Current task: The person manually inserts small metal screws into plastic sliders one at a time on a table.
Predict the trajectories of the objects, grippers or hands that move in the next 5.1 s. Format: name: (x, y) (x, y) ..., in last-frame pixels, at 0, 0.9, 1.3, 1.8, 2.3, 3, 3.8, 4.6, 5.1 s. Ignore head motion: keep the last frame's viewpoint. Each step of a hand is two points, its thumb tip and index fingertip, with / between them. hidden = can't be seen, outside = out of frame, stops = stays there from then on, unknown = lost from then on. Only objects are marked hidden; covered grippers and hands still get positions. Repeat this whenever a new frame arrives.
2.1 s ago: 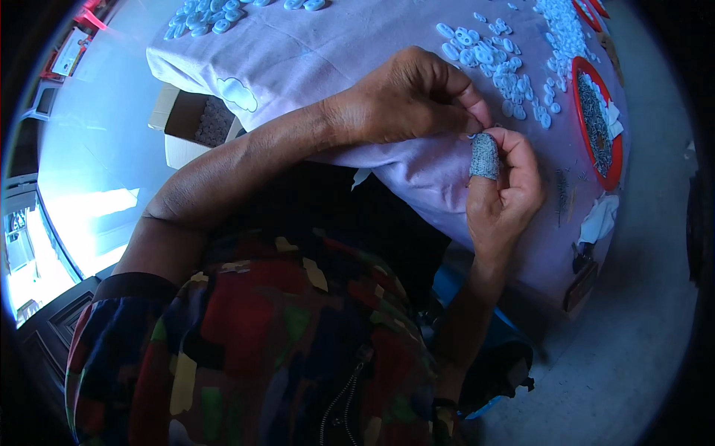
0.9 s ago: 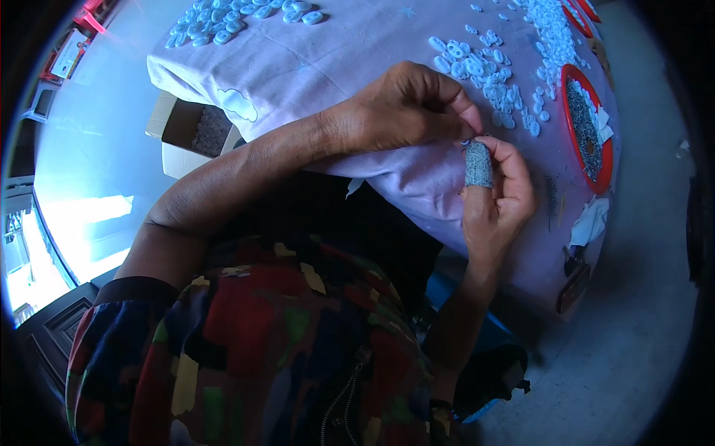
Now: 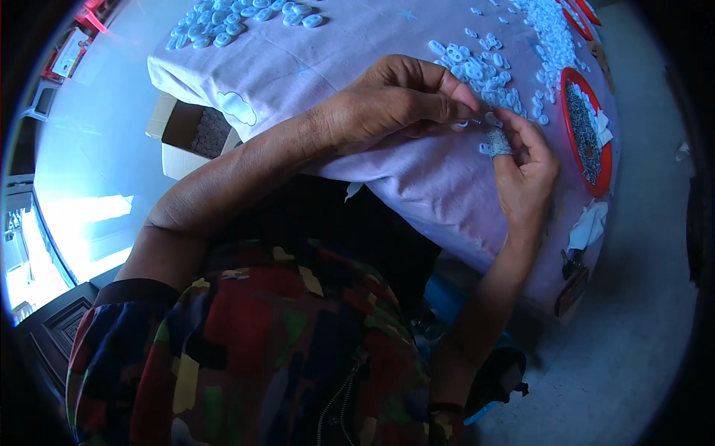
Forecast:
white oval plastic slider: (493, 118) (484, 118) (479, 118) (486, 133) (480, 134) (480, 134) (472, 130) (481, 131) (477, 125)
right hand: (502, 139)/(500, 109) (495, 137)/(499, 106) (482, 134)/(488, 100) (494, 152)/(497, 115) (487, 156)/(489, 119) (488, 158)/(491, 120) (480, 149)/(480, 115) (488, 154)/(492, 118) (483, 147)/(489, 114)

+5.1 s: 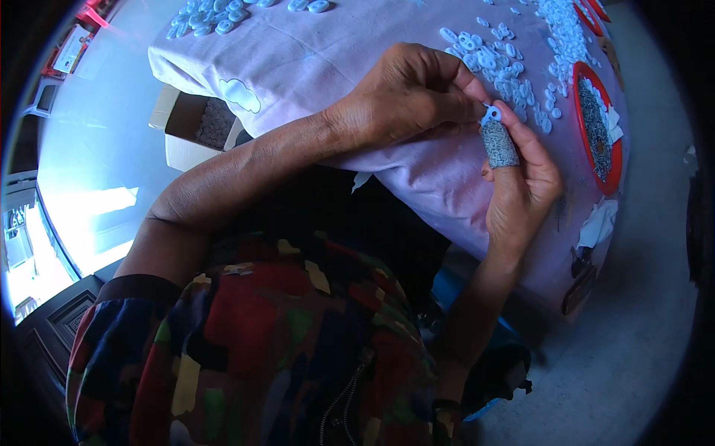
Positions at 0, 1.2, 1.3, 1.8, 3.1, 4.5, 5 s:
left hand: (480, 108)/(487, 106) (493, 109)/(485, 118) (489, 107)/(483, 117) (488, 110)/(484, 118) (484, 105)/(487, 110) outside (310, 64)/(373, 57)
right hand: (498, 138)/(504, 104) (478, 133)/(495, 101) (480, 133)/(495, 101) (487, 129)/(493, 96) (498, 129)/(497, 92) (517, 134)/(517, 113) (516, 132)/(516, 114)

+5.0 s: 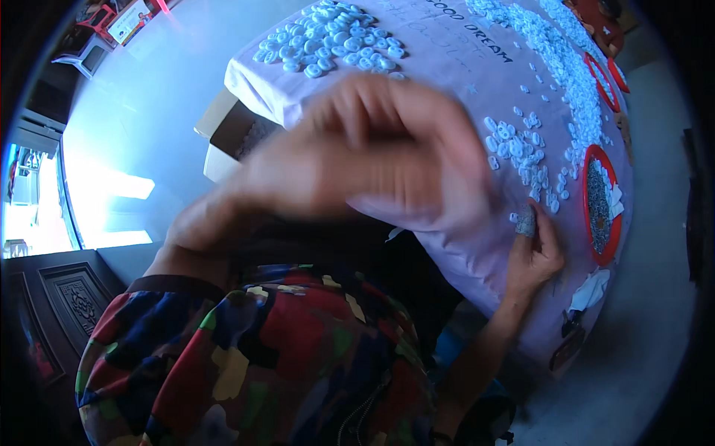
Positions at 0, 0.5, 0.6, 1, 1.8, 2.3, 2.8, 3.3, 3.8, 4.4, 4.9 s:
small white plastic slider frame: (493, 163) (493, 163) (493, 163) (493, 163) (493, 163) (493, 163) (493, 163) (501, 173) (509, 184) (503, 201) (496, 202)
left hand: (435, 179)/(458, 174) outside outside outside (488, 439)/outside (454, 259)/(506, 242) (402, 253)/(446, 219) (482, 157)/(489, 148) (513, 172)/(510, 179) (495, 194)/(508, 191) (486, 202)/(502, 199)
right hand: (525, 205)/(527, 190) (528, 205)/(529, 192) (533, 205)/(535, 192) (527, 212)/(528, 195) (541, 231)/(541, 214) (541, 241)/(544, 226) (526, 258)/(528, 240) (524, 212)/(530, 205) (519, 211)/(526, 200) (507, 220)/(517, 208) (503, 227)/(510, 210)

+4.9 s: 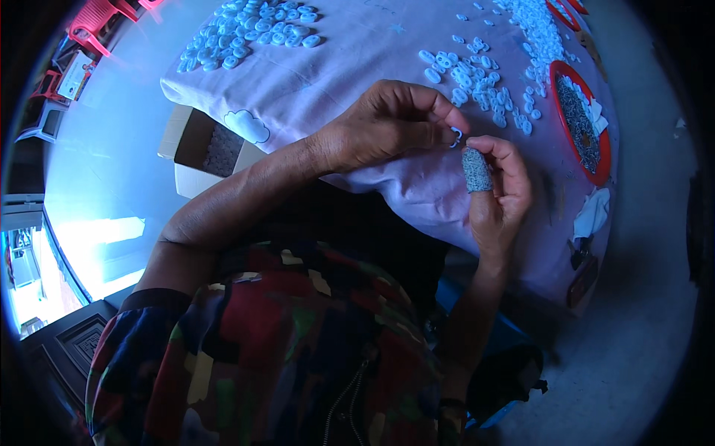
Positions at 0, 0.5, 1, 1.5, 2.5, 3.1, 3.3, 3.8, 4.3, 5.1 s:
left hand: (445, 139)/(463, 132) (447, 141)/(465, 136) (447, 143)/(463, 140) (448, 140)/(461, 138) (446, 140)/(460, 138) (447, 140)/(460, 138) (449, 138)/(462, 133) (442, 131)/(458, 127) (444, 132)/(462, 126) (443, 124)/(461, 118)
right hand: (472, 163)/(476, 143) (470, 164)/(479, 144) (464, 163)/(475, 146) (465, 158)/(475, 139) (464, 159)/(464, 151) (461, 158)/(463, 148) (467, 158)/(467, 143) (518, 145)/(517, 126) (503, 133)/(499, 112) (507, 141)/(498, 119)

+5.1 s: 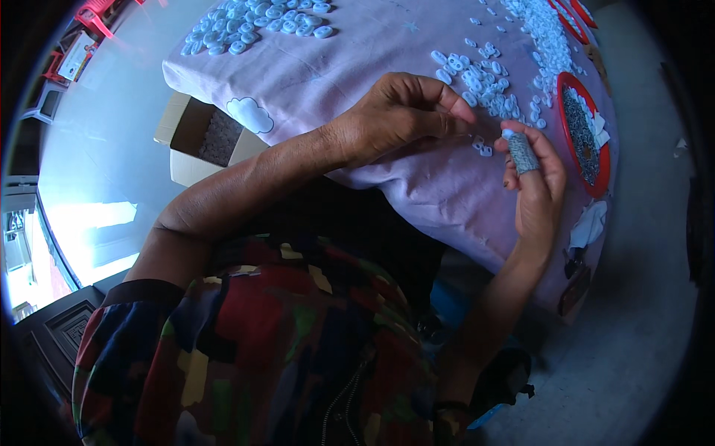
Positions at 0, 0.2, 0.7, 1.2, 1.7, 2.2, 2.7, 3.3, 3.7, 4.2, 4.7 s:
small white plastic slider frame: hidden hidden hidden hidden (463, 129) (463, 133) (465, 141) (464, 145) (464, 144) hidden hidden
white oval plastic slider: (508, 134) (497, 140) (478, 147) (471, 145) (473, 148) (472, 147) (475, 147) (473, 146) (473, 143) (474, 134) (477, 139)
left hand: (452, 127)/(470, 122) (453, 125)/(470, 120) (455, 131)/(475, 125) (456, 132)/(473, 128) (455, 133)/(472, 129) (456, 136)/(473, 132) (459, 136)/(473, 132) (458, 140)/(468, 137) (463, 135)/(468, 135) (465, 130)/(468, 129) (469, 127)/(469, 130)
right hand: (513, 148)/(506, 126) (501, 159)/(500, 132) (483, 165)/(487, 130) (475, 164)/(481, 130) (478, 168)/(484, 131) (479, 167)/(482, 132) (481, 173)/(482, 136) (481, 174)/(484, 133) (480, 166)/(482, 130) (475, 152)/(480, 118) (463, 150)/(484, 116)

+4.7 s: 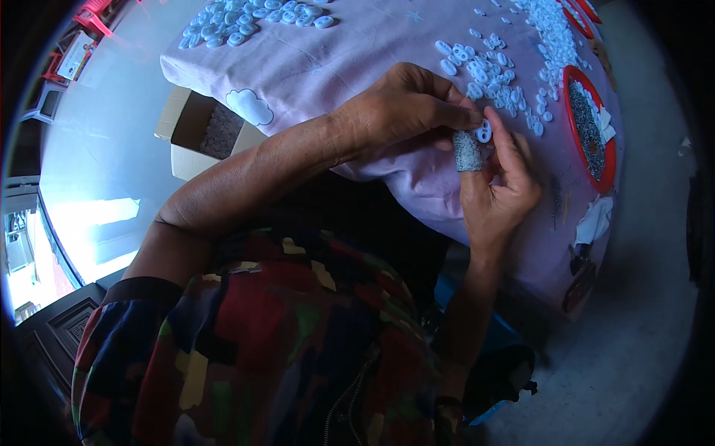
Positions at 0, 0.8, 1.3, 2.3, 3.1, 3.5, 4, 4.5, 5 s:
white oval plastic slider: (484, 132) (478, 141) (479, 139) (476, 140) (481, 140) (390, 62) (281, 7) hidden hidden
left hand: (475, 119)/(476, 123) (478, 129)/(474, 137) (480, 126)/(474, 135) (471, 132)/(469, 136) (477, 130)/(475, 139) (393, 40)/(402, 35) (302, 1)/outside (415, 196)/(462, 128) (475, 139)/(485, 126)
right hand: (469, 143)/(491, 108) (478, 154)/(485, 121) (481, 156)/(487, 117) (492, 156)/(483, 131) (487, 156)/(487, 120) (511, 171)/(509, 145) (507, 164)/(504, 139) (526, 195)/(529, 176) (530, 168)/(531, 148)

